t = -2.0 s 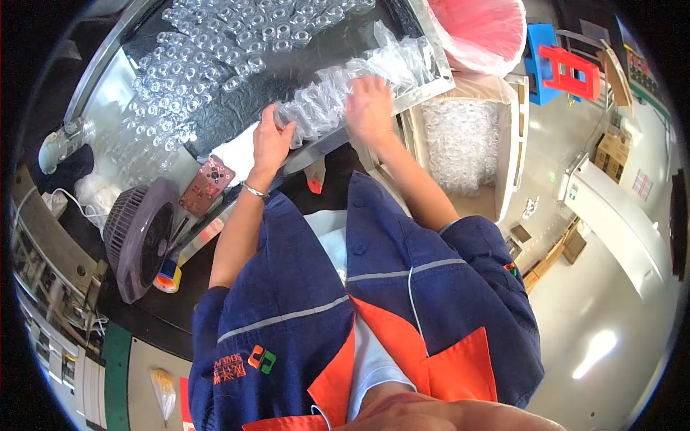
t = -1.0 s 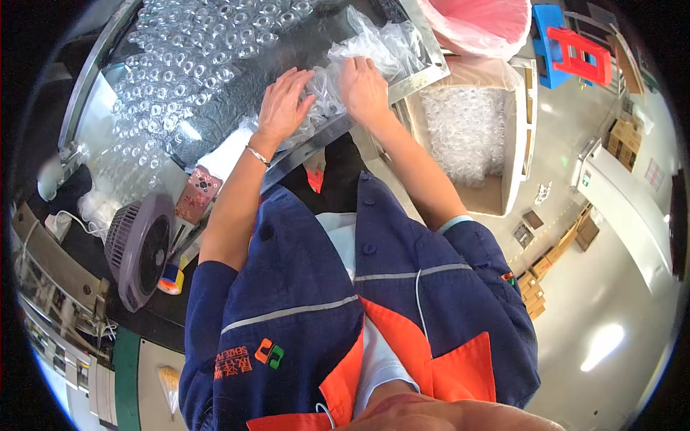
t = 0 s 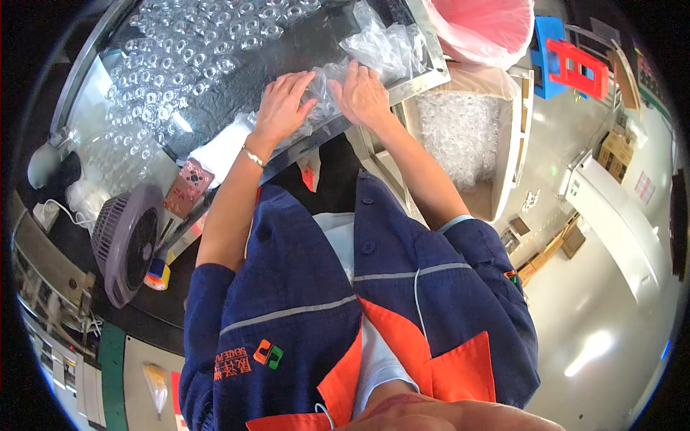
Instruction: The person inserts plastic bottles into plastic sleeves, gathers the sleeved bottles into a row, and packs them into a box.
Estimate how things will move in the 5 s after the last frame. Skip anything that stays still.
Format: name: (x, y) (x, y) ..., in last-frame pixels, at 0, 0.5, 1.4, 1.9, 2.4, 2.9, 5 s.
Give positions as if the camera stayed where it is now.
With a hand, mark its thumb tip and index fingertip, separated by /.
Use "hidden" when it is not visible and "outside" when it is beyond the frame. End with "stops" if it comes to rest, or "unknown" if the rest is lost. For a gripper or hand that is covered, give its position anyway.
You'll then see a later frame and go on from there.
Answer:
long row of sleeved bottles: (321, 99) (309, 104) (305, 103) (307, 100) (297, 100) (435, 144) (479, 158)
left hand: (311, 97)/(310, 71) (264, 121)/(257, 107) (268, 129)/(254, 133) (269, 124)/(255, 126) (245, 121)/(226, 111) (405, 119)/(404, 95) (487, 155)/(490, 149)
right hand: (334, 84)/(353, 61) (285, 107)/(275, 83) (341, 80)/(359, 68) (338, 83)/(359, 75) (330, 91)/(356, 83) (454, 164)/(464, 169) (482, 167)/(486, 168)

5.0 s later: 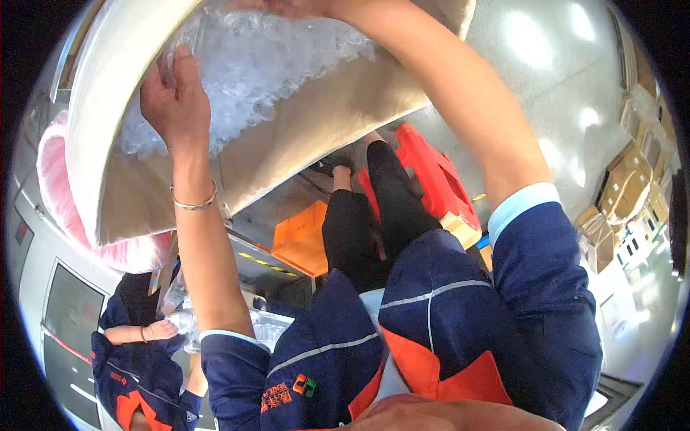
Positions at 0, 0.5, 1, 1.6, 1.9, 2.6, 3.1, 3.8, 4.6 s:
small bunch of sleeved bottles: (210, 303) (210, 303) (210, 303) (210, 303) (210, 303) (226, 302) (227, 303) (214, 319) hidden
left hand: (186, 50)/(173, 41) outside outside (278, 318)/(271, 315) (247, 320)/(253, 314) (241, 313)/(232, 319) (248, 309)/(241, 317) (236, 325)/(229, 323) (201, 7)/outside
right hand: (244, 2)/outside (323, 13)/outside (381, 91)/(381, 63) (224, 296)/(207, 291) (198, 324)/(189, 324) (211, 307)/(204, 307) (217, 308)/(204, 318) (214, 323)/(181, 328) outside

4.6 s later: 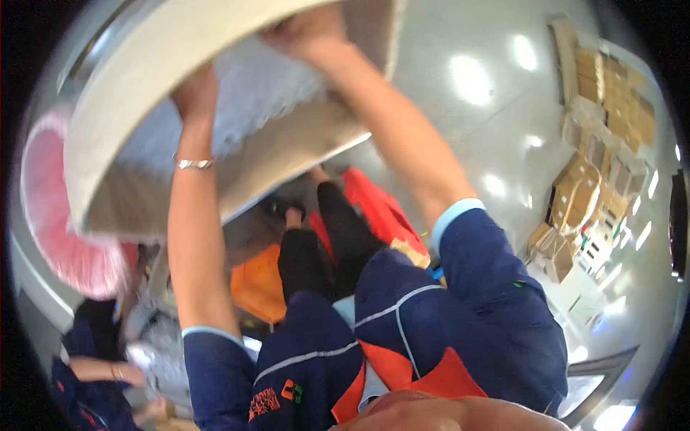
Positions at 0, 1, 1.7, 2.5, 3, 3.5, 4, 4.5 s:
clear plastic bottle: hidden hidden hidden (204, 355) (274, 360) (265, 357) (238, 351) (206, 336)
left hand: (206, 48)/(197, 38) (209, 64)/(198, 45) (281, 374)/(275, 373) (278, 358)/(279, 355) (273, 360)/(272, 357) (270, 371)/(271, 369) (275, 370)/(271, 370) (280, 357)/(282, 356)
right hand: (260, 31)/outside outside (214, 282)/(204, 273) (214, 367)/(206, 372) (269, 375)/(273, 370) (259, 371)/(261, 364) (248, 366)/(244, 365) (227, 376)/(221, 384)

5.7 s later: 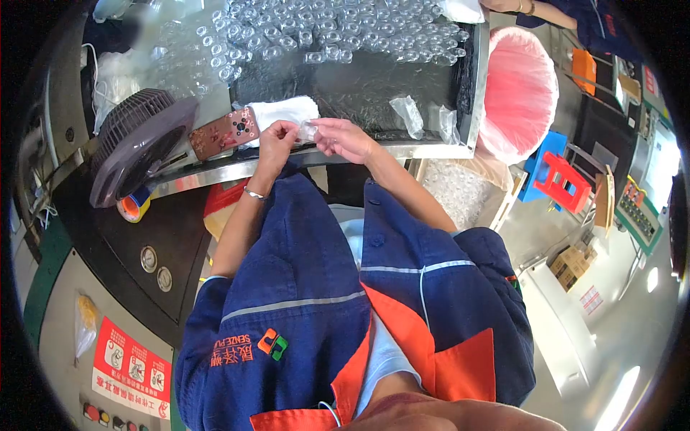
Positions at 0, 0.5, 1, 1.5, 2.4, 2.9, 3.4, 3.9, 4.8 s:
clear plastic bottle: (309, 133) (321, 125) (400, 115) (400, 115) (400, 115) (400, 115) (400, 115) hidden hidden
clear plastic bottle: hidden hidden hidden (357, 112) (372, 104) (380, 104) stops
red plastic stool: hidden hidden hidden hidden hidden hidden hidden (380, 216) (286, 187)
thin plastic sleeve: hidden hidden (337, 129) (333, 117) (371, 102) (379, 102) stops
left hand: (298, 127)/(298, 128) (335, 154)/(335, 154) (321, 141)/(321, 142) (316, 133)/(317, 133) (397, 181)/(401, 167) outside (406, 268)/(401, 258) (348, 134)/(335, 139) (324, 127)/(305, 131)
right hand: (319, 127)/(307, 125) (324, 119)/(317, 111) (355, 89)/(359, 71) (350, 112)/(355, 100) (368, 121)/(367, 104) (362, 123)/(367, 105) (351, 136)/(355, 122) (375, 216)/(378, 210) (257, 195)/(254, 194)

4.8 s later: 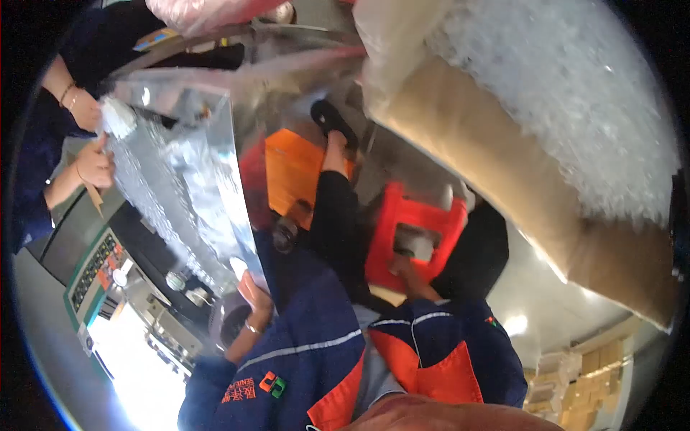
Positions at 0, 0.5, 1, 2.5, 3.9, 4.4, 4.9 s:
red plastic stool: (415, 237) (404, 206) (397, 209) hidden hidden hidden hidden
clear plastic bottle: hidden hidden hidden (226, 264) (211, 270) stops
clear plastic bottle: hidden hidden hidden hidden hidden (199, 266) (236, 299)
left hand: (244, 275)/(253, 277) (258, 269)/(268, 272) (254, 280)/(250, 280) (249, 280)/(249, 278) (251, 282)/(248, 281) (244, 285)/(247, 282) (241, 289)/(241, 285)
right hand: (386, 269)/(389, 266) (367, 227)/(383, 221) (377, 185)/(384, 173) (224, 273)/(219, 260) (219, 276)/(207, 273) (209, 264)/(195, 264) (230, 300)/(237, 287)

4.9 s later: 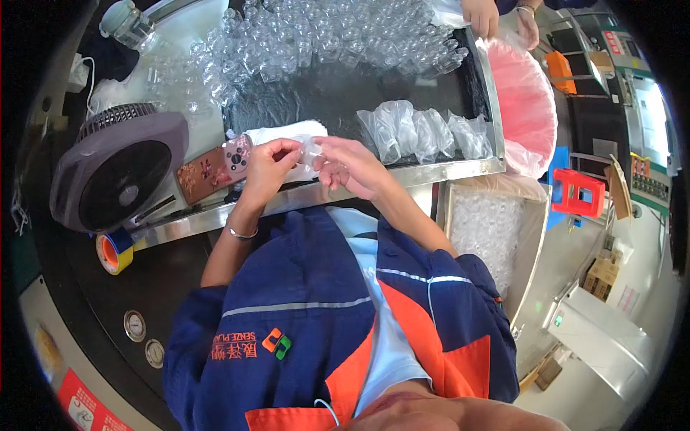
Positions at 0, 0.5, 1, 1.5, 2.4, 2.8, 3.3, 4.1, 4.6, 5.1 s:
clear plastic bottle: (313, 154) (323, 144) (367, 123) (380, 134) stops
clear plastic bottle: hidden hidden hidden (362, 49) (320, 153) (347, 124) (367, 137) stops
clear plastic bottle: hidden hidden hidden hidden hidden hidden (417, 58) (357, 131) (314, 156) (320, 154)
thin plastic sleeve: hidden hidden hidden hidden hidden hidden hidden hidden (296, 152) (292, 131)
left hand: (301, 151)/(302, 148) (330, 167)/(330, 165) (312, 153)/(309, 145) (302, 155)/(298, 154) (315, 155)/(315, 155) (331, 154)/(331, 147) (305, 156)/(301, 155) (309, 154)/(305, 148) (306, 154)/(305, 156) (305, 151)/(302, 153)
right hand: (324, 148)/(311, 146) (332, 139)/(321, 128) (348, 137)/(358, 120) (347, 62)/(352, 42) (332, 146)/(323, 136) (344, 139)/(342, 124) (402, 66)/(421, 49) (358, 139)/(369, 123) (322, 144)/(308, 149) (337, 146)/(317, 147)

